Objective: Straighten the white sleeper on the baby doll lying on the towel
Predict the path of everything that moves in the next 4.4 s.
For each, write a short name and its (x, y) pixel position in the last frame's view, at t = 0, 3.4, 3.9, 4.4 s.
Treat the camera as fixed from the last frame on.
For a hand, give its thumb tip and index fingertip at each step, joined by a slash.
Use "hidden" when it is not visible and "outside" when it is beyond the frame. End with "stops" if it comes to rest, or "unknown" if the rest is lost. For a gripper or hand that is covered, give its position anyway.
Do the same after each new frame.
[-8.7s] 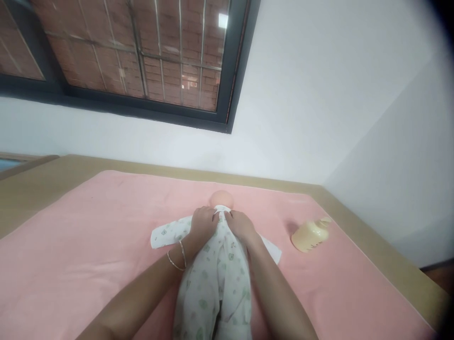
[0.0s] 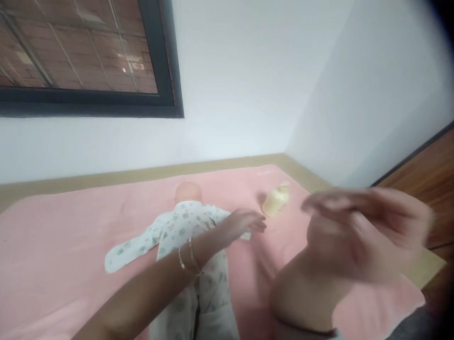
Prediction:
left hand: (262, 217)/(266, 222) (142, 213)/(177, 201) (149, 212)/(172, 208) (154, 211)/(183, 207)

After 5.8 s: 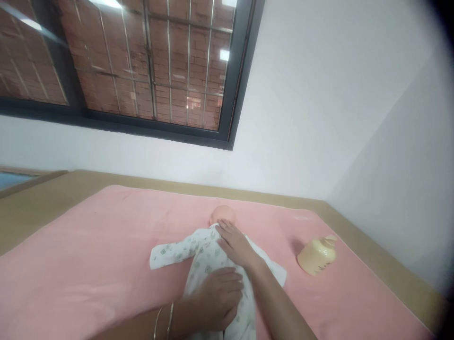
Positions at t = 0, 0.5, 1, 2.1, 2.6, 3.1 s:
right hand: (219, 241)/(215, 228) (214, 247)/(210, 234) (210, 249)/(204, 246) (217, 242)/(211, 234) (218, 242)/(211, 235) (216, 245)/(209, 239)

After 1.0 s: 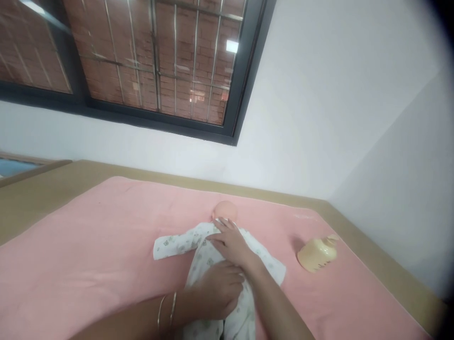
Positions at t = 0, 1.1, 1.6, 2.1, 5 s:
right hand: (212, 243)/(205, 239) (219, 236)/(213, 228) (219, 236)/(213, 228) (218, 239)/(211, 232) (220, 232)/(225, 221)

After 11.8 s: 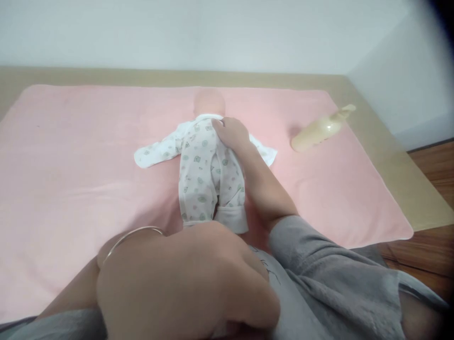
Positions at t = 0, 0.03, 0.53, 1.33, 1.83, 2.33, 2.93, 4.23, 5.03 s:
left hand: (259, 336)/outside (261, 329)/outside (256, 268)/(258, 289) (192, 123)/(192, 131) (201, 121)/(200, 133) (202, 122)/(201, 133) (205, 121)/(201, 134) (205, 121)/(202, 132) (206, 121)/(202, 125)

